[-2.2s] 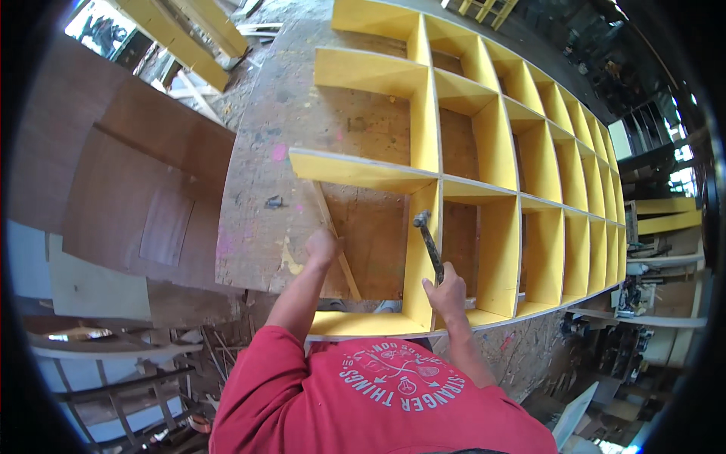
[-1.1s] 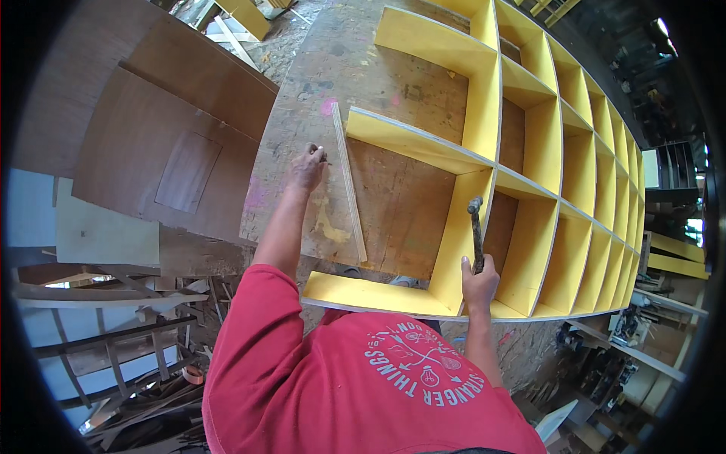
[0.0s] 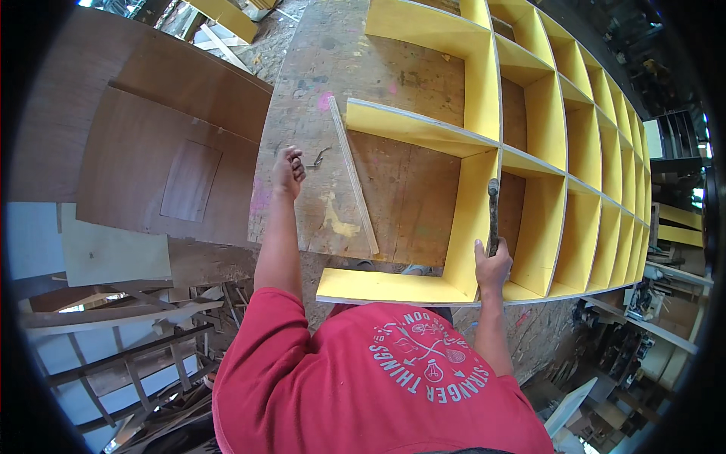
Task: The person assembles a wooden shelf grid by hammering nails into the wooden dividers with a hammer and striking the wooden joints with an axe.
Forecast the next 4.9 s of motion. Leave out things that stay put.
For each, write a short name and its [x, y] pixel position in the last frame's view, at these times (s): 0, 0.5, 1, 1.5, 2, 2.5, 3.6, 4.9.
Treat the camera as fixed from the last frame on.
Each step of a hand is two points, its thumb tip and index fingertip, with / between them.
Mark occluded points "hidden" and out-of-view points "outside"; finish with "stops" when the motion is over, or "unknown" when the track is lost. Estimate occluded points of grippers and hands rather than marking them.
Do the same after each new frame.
ball-peen hammer: [493, 215] [496, 218] [496, 217] [497, 217] [491, 216] [488, 214] [584, 316] [650, 298]
bunch of dark nails: [297, 167] [320, 164] [295, 179] [326, 160] [348, 178] [392, 213] [583, 337] [647, 304]
left hand: [287, 151]/[297, 154] [321, 162]/[315, 163] [290, 167]/[300, 166] [329, 161]/[326, 160] [329, 148]/[323, 152] [352, 180]/[359, 191] [572, 308]/[576, 316] [639, 289]/[639, 291]
right hand: [480, 242]/[489, 242] [481, 244]/[491, 244] [480, 243]/[489, 242] [482, 243]/[491, 243] [476, 242]/[485, 242] [475, 238]/[482, 241] [569, 333]/[572, 330] [644, 302]/[640, 303]

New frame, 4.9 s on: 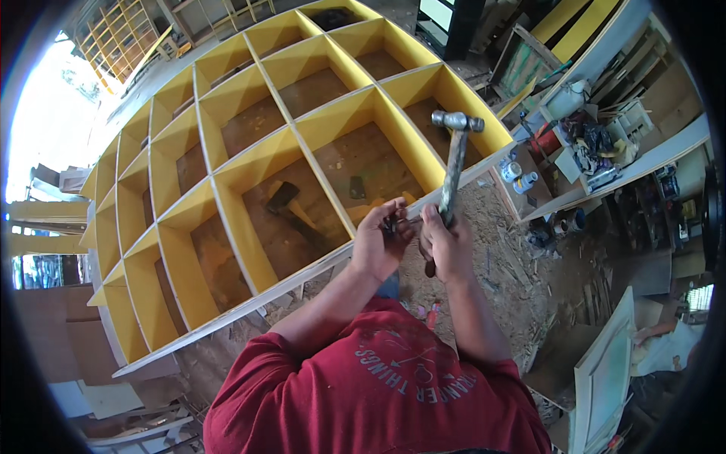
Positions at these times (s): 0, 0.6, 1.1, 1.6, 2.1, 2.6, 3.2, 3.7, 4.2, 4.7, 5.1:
ball-peen hammer: [453, 176] [468, 103] [429, 96] [399, 60] [390, 85] [388, 84] [306, 87] [303, 114] [347, 96] [478, 76] [524, 72]
bunch of dark nails: [390, 225] [433, 142] [420, 141] hidden hidden hidden hidden hidden hidden [471, 110] [525, 101]
left hand: [388, 200]/[399, 202] [452, 134]/[452, 134] [433, 129]/[430, 136] [433, 132]/[427, 134] [429, 136]/[426, 137] [434, 128]/[430, 131] [293, 164]/[292, 171] [293, 163]/[293, 171] [319, 139]/[320, 143] [481, 101]/[481, 107] [535, 95]/[530, 99]
right hand: [427, 208]/[421, 221] [461, 125]/[458, 136] [440, 123]/[443, 127] [413, 78]/[418, 81] [409, 92]/[417, 93] [406, 89]/[414, 90] [324, 107]/[331, 107] [326, 121]/[334, 114] [363, 115]/[366, 117] [489, 100]/[485, 99] [535, 93]/[534, 97]

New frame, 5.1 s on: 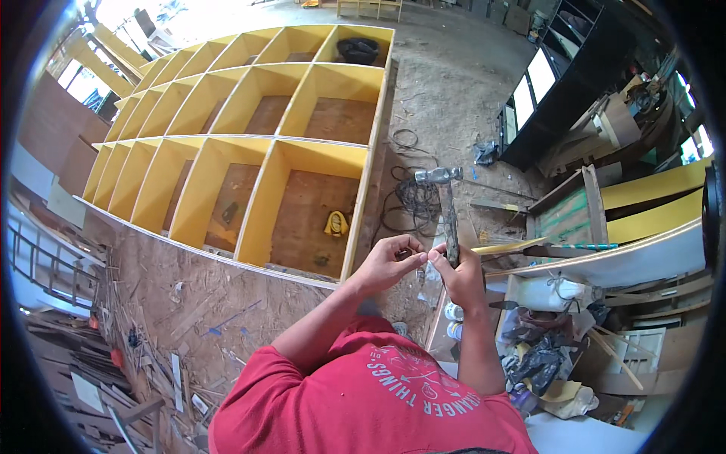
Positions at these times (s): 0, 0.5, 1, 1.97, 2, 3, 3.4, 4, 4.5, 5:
ball-peen hammer: [448, 216] [461, 178] [407, 107] [331, 58] [330, 61] [318, 49] stops
bunch of dark nails: [405, 254] [430, 221] [406, 136] [296, 76] [294, 77] [303, 79] stops
left hand: [427, 256]/[423, 257] [448, 221]/[443, 219] [416, 135]/[411, 133] [300, 71]/[300, 73] [299, 70]/[299, 73] [310, 73]/[309, 78] stops
right hand: [433, 254]/[434, 257] [453, 211]/[453, 216] [418, 128]/[420, 130] [345, 59]/[346, 60] [345, 61]/[346, 62] [335, 47]/[337, 48] stops

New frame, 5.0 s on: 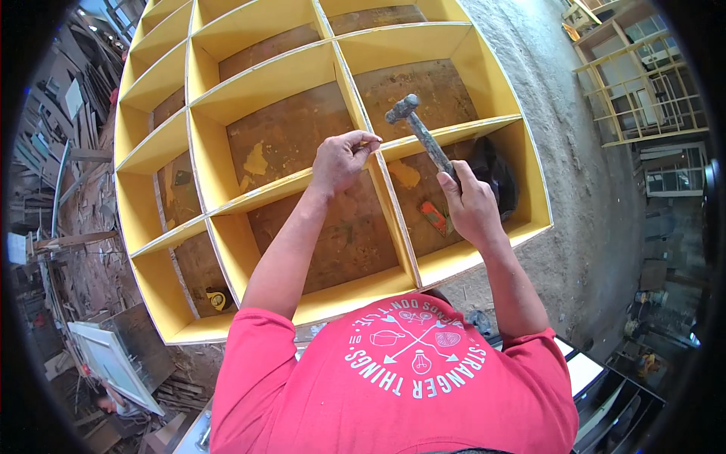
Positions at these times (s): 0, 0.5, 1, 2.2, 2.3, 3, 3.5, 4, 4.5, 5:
ball-peen hammer: [424, 136] [421, 140] [418, 143] [428, 135] [415, 154] [445, 155] [447, 182] [441, 174] [376, 129] [363, 132]
left hand: [373, 146]/[375, 142] [372, 145]/[377, 140] [369, 147]/[376, 139] [371, 146]/[376, 141] [370, 148]/[374, 143] [376, 151]/[378, 140] [374, 147]/[375, 146] [384, 140]/[384, 144] [368, 152]/[372, 159] [361, 143]/[354, 135]
right hand: [444, 174]/[452, 170] [439, 178]/[447, 173] [436, 183]/[446, 180] [441, 177]/[451, 177] [439, 181]/[451, 180] [456, 190]/[462, 186] [456, 214]/[460, 215] [436, 208]/[444, 203] [382, 163]/[384, 157] [396, 151]/[394, 143]

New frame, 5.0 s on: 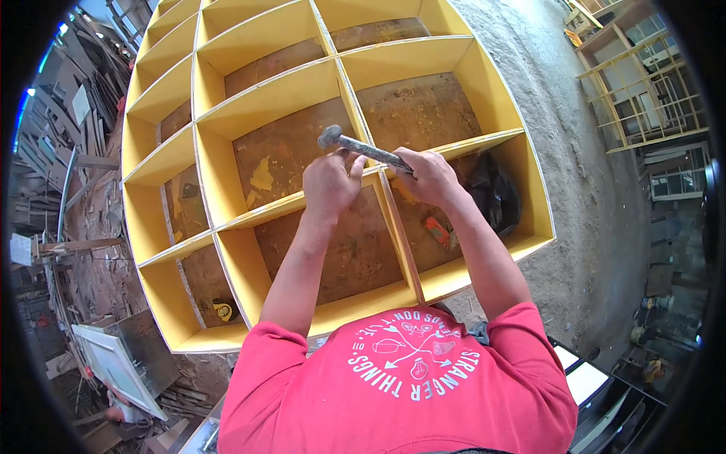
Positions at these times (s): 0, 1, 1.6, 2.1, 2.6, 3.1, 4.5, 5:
ball-peen hammer: [366, 150] [360, 153] [371, 149] [424, 180] [428, 178] [420, 185] stops
left hand: [364, 161]/[357, 153] [376, 169]/[363, 162] [379, 167]/[366, 168] [379, 166]/[364, 169] [382, 164]/[365, 166] [381, 166]/[365, 170] stops
right hand: [399, 168]/[397, 160] [400, 168]/[397, 159] [401, 167]/[400, 156] [438, 207]/[447, 192] [438, 208]/[447, 193] [430, 214]/[440, 199] [437, 212]/[443, 195] [432, 215]/[440, 199]

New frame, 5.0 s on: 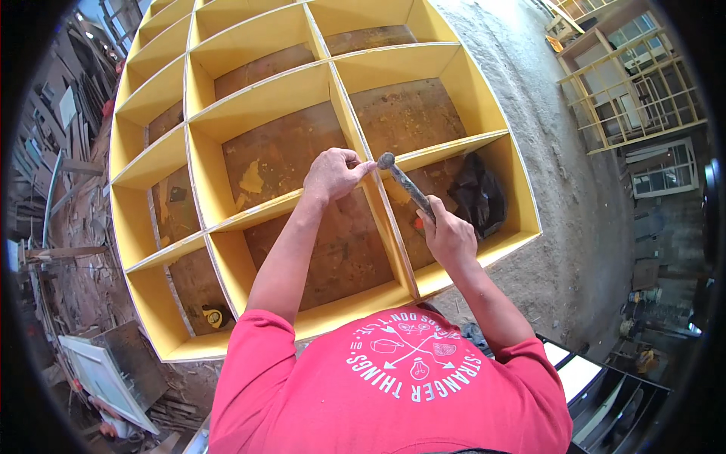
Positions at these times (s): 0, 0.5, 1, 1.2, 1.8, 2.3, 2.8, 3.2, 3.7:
ball-peen hammer: [410, 186] [415, 183] [427, 178] [439, 182] [430, 176] [406, 145] [427, 147] [426, 159] [405, 148]
bunch of dark nails: hidden hidden hidden hidden [356, 165] [344, 183] [348, 160] [353, 163] [355, 162]
left hand: [374, 166]/[356, 173] [375, 165]/[357, 171] [372, 163]/[358, 163] [370, 169]/[364, 159] [368, 168]/[365, 163] [373, 186]/[369, 181] [364, 157]/[361, 159] [369, 159]/[367, 161] [373, 162]/[367, 164]
right hand: [425, 213]/[432, 197] [427, 211]/[435, 199] [432, 209]/[440, 198] [442, 211]/[449, 200] [428, 206]/[434, 199] [382, 187]/[382, 192] [408, 179]/[406, 178] [424, 190]/[426, 182] [432, 179]/[431, 154]

